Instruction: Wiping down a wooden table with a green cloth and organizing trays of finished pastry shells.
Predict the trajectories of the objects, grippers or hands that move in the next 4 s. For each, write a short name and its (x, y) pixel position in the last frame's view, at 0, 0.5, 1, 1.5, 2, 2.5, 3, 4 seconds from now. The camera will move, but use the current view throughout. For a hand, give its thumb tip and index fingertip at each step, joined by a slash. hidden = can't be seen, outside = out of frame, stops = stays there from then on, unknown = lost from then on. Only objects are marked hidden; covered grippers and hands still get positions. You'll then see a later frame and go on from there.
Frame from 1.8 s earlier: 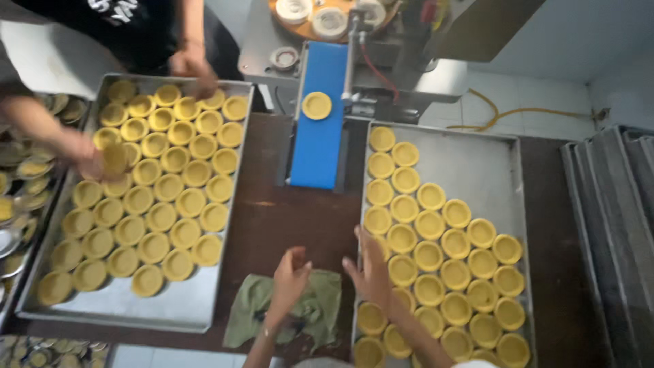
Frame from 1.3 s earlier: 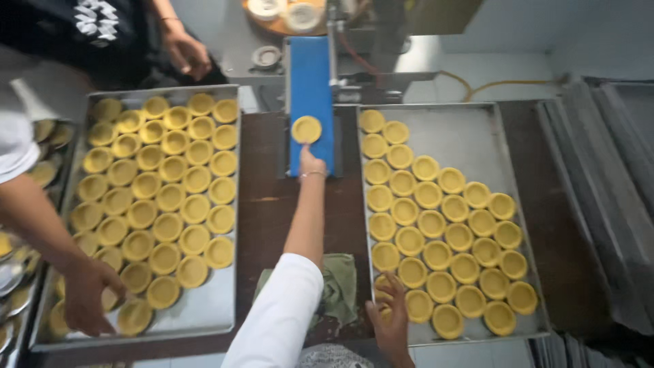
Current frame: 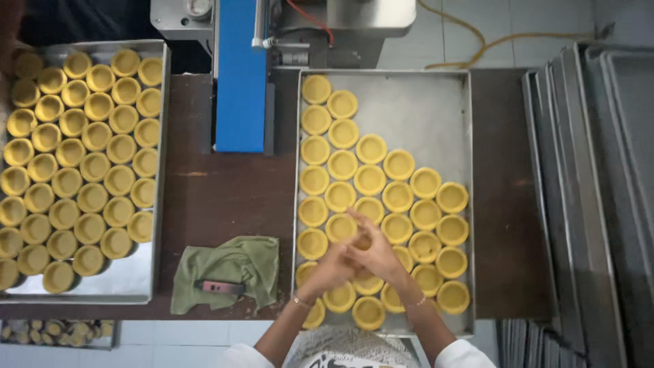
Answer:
yellow pastry shell: (361, 248) (381, 112) (376, 117) stops
yellow pastry shell: hidden hidden hidden hidden hidden outside outside (163, 357)
left hand: (370, 279)/(378, 242) (299, 244)/(296, 233) (278, 246)/(279, 235) (252, 242)/(253, 229) (228, 251)/(230, 242) (238, 169)/(246, 169) (240, 116)/(239, 156) (281, 306)/(288, 277)
right hand: (336, 258)/(347, 217) (394, 91)/(388, 95) (348, 159)/(358, 134) (272, 294)/(273, 279) (273, 271)/(272, 263) (260, 287)/(261, 279) (313, 274)/(312, 267) (263, 260)/(292, 224)

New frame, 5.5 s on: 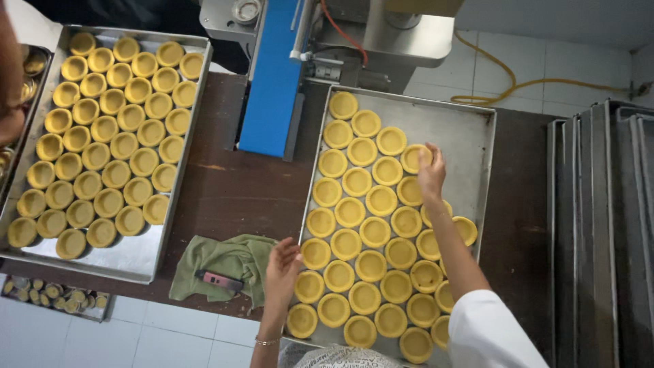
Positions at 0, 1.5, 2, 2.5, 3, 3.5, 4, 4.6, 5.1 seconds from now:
yellow pastry shell: hidden hidden hidden hidden (260, 7) (260, 7) (258, 147) (212, 300) (254, 301)
left hand: (300, 260)/(292, 246) (246, 246)/(252, 232) (249, 238)/(254, 227) (248, 234)/(253, 224) (255, 240)/(259, 228) (254, 221)/(266, 209) (264, 146)/(262, 149) (243, 288)/(252, 269) (271, 306)/(276, 286)
right hand: (424, 153)/(427, 147) (252, 269)/(274, 247) (235, 258)/(265, 238) (233, 258)/(262, 238) (234, 261)/(263, 238) (241, 259)/(265, 237) (250, 255)/(271, 234) (228, 277)/(265, 238) (252, 298)/(277, 268)

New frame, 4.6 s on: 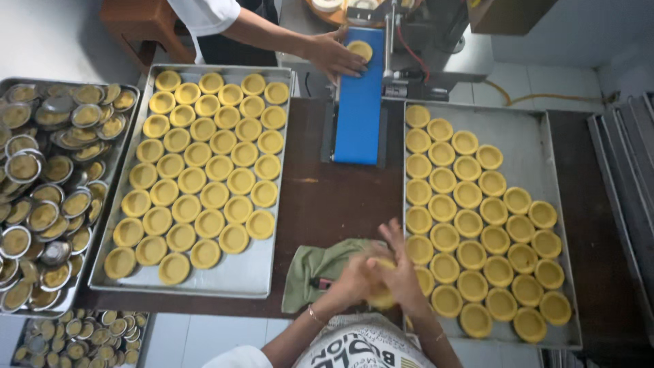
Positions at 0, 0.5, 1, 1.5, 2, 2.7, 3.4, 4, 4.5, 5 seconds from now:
yellow pastry shell: (380, 281) (392, 289) (445, 233) (463, 120) stops
yellow pastry shell: hidden hidden hidden (359, 53) (359, 53) (350, 163) (394, 315) (438, 292) (515, 173) (517, 174)
left hand: (378, 279)/(385, 259) (393, 299)/(395, 278) (424, 239)/(415, 228) (380, 253)/(375, 250) (364, 177)/(358, 176) (356, 169)/(345, 167) (393, 305)/(402, 290) (442, 288)/(442, 282) (405, 246)/(403, 241) (382, 207)/(375, 203)
right hand: (370, 267)/(392, 229) (381, 291)/(391, 262) (459, 218)/(442, 215) (489, 107)/(479, 117) (495, 174)/(493, 172) (489, 287)/(485, 280) (376, 288)/(387, 255) (421, 275)/(418, 259) (536, 160)/(523, 164) (488, 214)/(499, 198)

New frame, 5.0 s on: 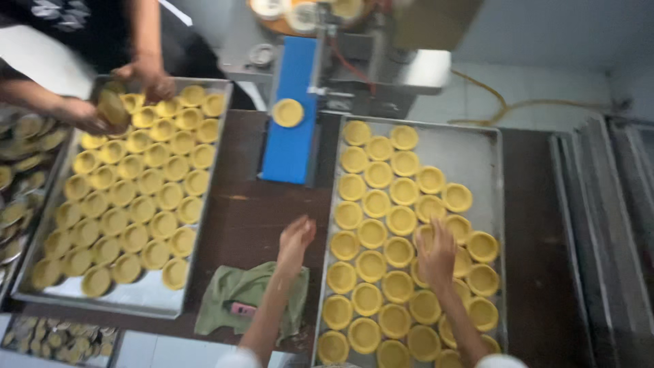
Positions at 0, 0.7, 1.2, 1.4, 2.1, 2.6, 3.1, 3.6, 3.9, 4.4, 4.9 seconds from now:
yellow pastry shell: (287, 112) (291, 183) (282, 347) (294, 316) (400, 297) (481, 214) stops
yellow pastry shell: hidden hidden (169, 181) (169, 181) (169, 181) (169, 181) (297, 197) (237, 291) (202, 348) (278, 324) (405, 218)
left hand: (312, 227)/(310, 222) (291, 193)/(288, 192) (303, 339)/(313, 319) (305, 326)/(310, 308) (398, 304)/(402, 280) (332, 264)/(329, 254) (275, 207)/(250, 206) (277, 276)/(277, 268) (269, 323)/(280, 303) (303, 313)/(309, 303) (316, 250)/(315, 240)
right hand: (420, 240)/(433, 223) (377, 342)/(378, 332) (284, 319)/(306, 283) (290, 316)/(315, 281) (398, 276)/(385, 257) (504, 202)/(494, 204) (458, 251)/(467, 243) (256, 307)/(289, 269) (241, 327)/(283, 276) (282, 323)/(310, 286) (427, 204)/(416, 200)

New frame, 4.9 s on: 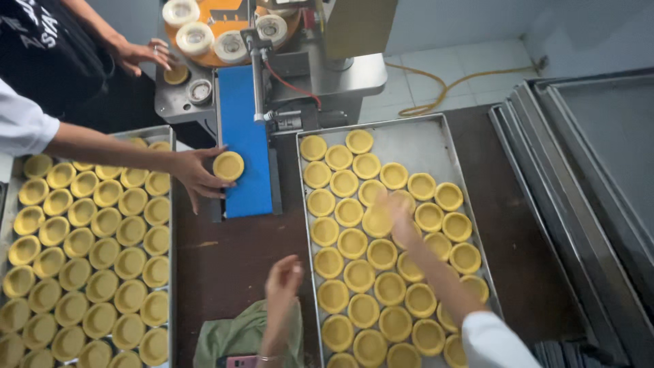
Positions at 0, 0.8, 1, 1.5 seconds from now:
yellow pastry shell: (378, 220) (388, 149) stops
left hand: (300, 275)/(296, 265) (273, 265)/(272, 256) (268, 286)/(271, 277) (242, 322)/(246, 312)
right hand: (396, 200)/(384, 199) (356, 244)/(362, 225) (329, 316)/(329, 298) (297, 346)/(297, 332)

